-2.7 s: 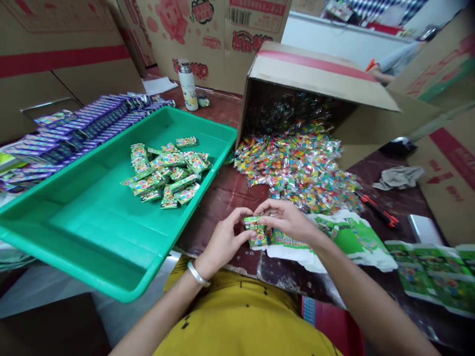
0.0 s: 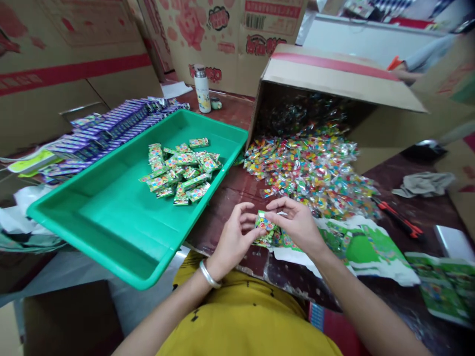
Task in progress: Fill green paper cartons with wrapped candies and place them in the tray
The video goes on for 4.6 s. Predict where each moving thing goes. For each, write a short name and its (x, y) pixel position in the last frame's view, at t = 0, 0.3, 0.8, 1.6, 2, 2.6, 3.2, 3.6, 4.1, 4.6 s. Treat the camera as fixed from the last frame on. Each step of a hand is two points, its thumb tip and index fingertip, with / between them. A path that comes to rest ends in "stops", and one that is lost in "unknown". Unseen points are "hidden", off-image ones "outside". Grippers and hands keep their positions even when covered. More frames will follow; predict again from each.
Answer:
green candy carton: hidden hidden hidden (275, 234) (272, 236) (269, 230) (266, 219) (267, 227) (267, 230) (261, 227)
left hand: (267, 232)/(257, 214) (269, 232)/(273, 222) (267, 230)/(270, 223) (272, 247)/(263, 211) (270, 233)/(268, 232) (273, 234)/(278, 225) (263, 224)/(256, 203) (264, 224)/(256, 212) (264, 229)/(260, 208) (257, 218)/(247, 213)
right hand: (267, 215)/(270, 212) (272, 210)/(276, 213) (275, 211)/(277, 220) (272, 222)/(271, 214) (280, 211)/(280, 210) (275, 228)/(284, 223) (272, 216)/(274, 203) (274, 213)/(279, 211) (269, 211)/(274, 214) (271, 199)/(264, 191)

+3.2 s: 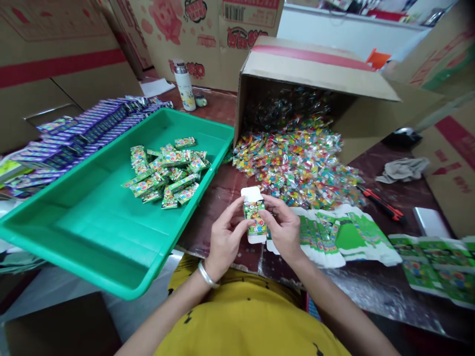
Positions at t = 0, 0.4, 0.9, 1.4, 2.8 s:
green candy carton: (255, 216) (256, 224) (256, 226) (251, 223) (249, 215)
left hand: (252, 220)/(244, 200) (253, 221)/(245, 209) (253, 225)/(248, 205) (246, 215)/(236, 210) (252, 223)/(245, 206)
right hand: (260, 212)/(262, 198) (262, 209)/(267, 206) (257, 207)/(262, 210) (261, 194)/(254, 187) (252, 205)/(253, 205)

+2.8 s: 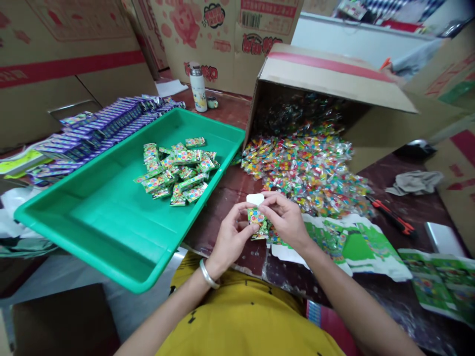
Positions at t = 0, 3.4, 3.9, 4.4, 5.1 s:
left hand: (260, 226)/(254, 208) (270, 251)/(270, 238) unknown

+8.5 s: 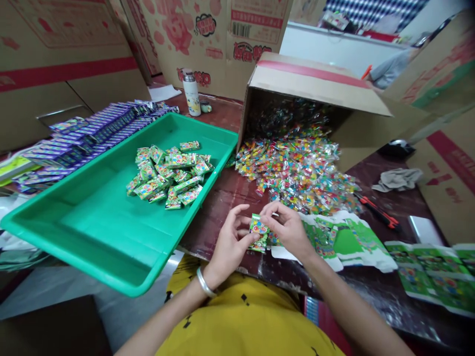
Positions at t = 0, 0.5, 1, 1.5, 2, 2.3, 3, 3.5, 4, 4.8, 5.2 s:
green candy carton: (258, 231) (257, 233) (200, 178) (184, 174) stops
green candy carton: hidden hidden hidden hidden hidden hidden hidden hidden (261, 230) (254, 237) (260, 248)
stack of flat green cartons: (310, 239) (310, 239) (310, 239) (310, 239) (310, 239) (310, 239) (310, 239) (304, 238) (299, 242) (304, 245) (304, 245)
heap of wrapped candies: (298, 174) (298, 174) (298, 174) (298, 174) (304, 170) (297, 169) (287, 182) (293, 181) stops
left hand: (259, 233)/(249, 208) (257, 232)/(256, 214) (216, 194)/(217, 187) (270, 247)/(265, 221) (270, 246)/(279, 236) (267, 246)/(277, 236) (265, 250)/(276, 246) (270, 251)/(273, 234) (260, 255)/(261, 244) (248, 234)/(250, 232) (261, 251)/(265, 242)
right hand: (261, 219)/(265, 219) (260, 223)/(262, 223) (279, 202)/(277, 199) (272, 224)/(270, 208) (246, 135)/(256, 134) (245, 150)/(252, 148) (275, 208)/(281, 207) (288, 234)/(301, 213) (271, 227)/(277, 216) (272, 224)/(270, 222) (274, 222)/(270, 223)

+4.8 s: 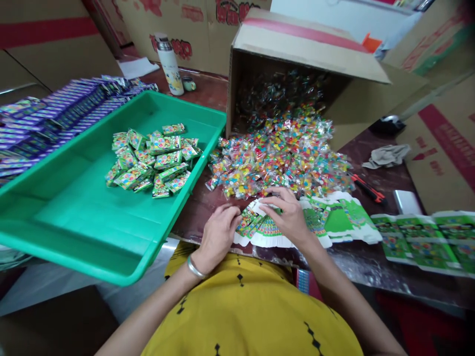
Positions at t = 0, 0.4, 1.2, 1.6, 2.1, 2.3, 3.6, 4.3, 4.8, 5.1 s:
green candy carton: (246, 220) (251, 230) (245, 212) (245, 213) (248, 222) (246, 226) (237, 211) (239, 204) (239, 205) (243, 216)
wrapped candy: hidden hidden hidden hidden hidden hidden (238, 168) (261, 167) hidden hidden
left hand: (240, 217)/(242, 215) (251, 233)/(256, 224) (247, 217)/(248, 209) (243, 218)/(233, 195) (243, 221)/(240, 208) (243, 222)/(238, 208) (234, 220)/(233, 207) (240, 218)/(238, 209) (242, 219)/(230, 194) (247, 224)/(243, 206)
right hand: (264, 205)/(262, 204) (265, 203)/(261, 204) (250, 222)/(253, 207) (253, 211)/(254, 194) (256, 213)/(256, 212) (250, 216)/(255, 214) (240, 164)/(236, 165) (272, 159)/(268, 160) (246, 199)/(236, 194) (249, 206)/(246, 206)

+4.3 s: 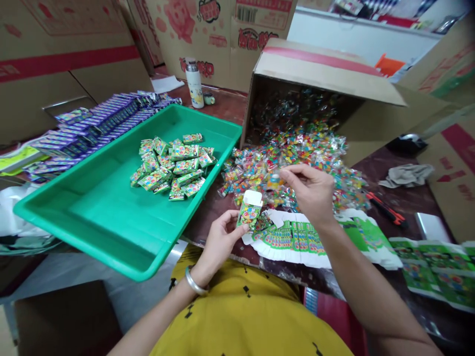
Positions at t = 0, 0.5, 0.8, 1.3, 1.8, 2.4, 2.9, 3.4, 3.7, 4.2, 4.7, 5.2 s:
green candy carton: (249, 213) (250, 214) (254, 224) (255, 225) (255, 231) (157, 184) stops
left hand: (250, 226)/(248, 218) (253, 227)/(242, 203) (257, 233)/(253, 215) (256, 231)/(247, 211) (255, 234)/(254, 214) (244, 207)/(239, 194) (259, 230)/(256, 220) (260, 237)/(265, 226) (260, 242)/(266, 222) (262, 229)/(263, 221) (258, 232)/(259, 216) (253, 229)/(248, 218)
right hand: (284, 172)/(280, 172) (257, 208)/(248, 202) (260, 216)/(257, 215) (257, 215)/(261, 212) (261, 216)/(262, 224) (287, 208)/(287, 212) (273, 219)/(275, 216) (277, 215)/(273, 204) (266, 240)/(264, 220) (266, 229)/(267, 221) (266, 220)/(263, 217) (258, 224)/(264, 226)

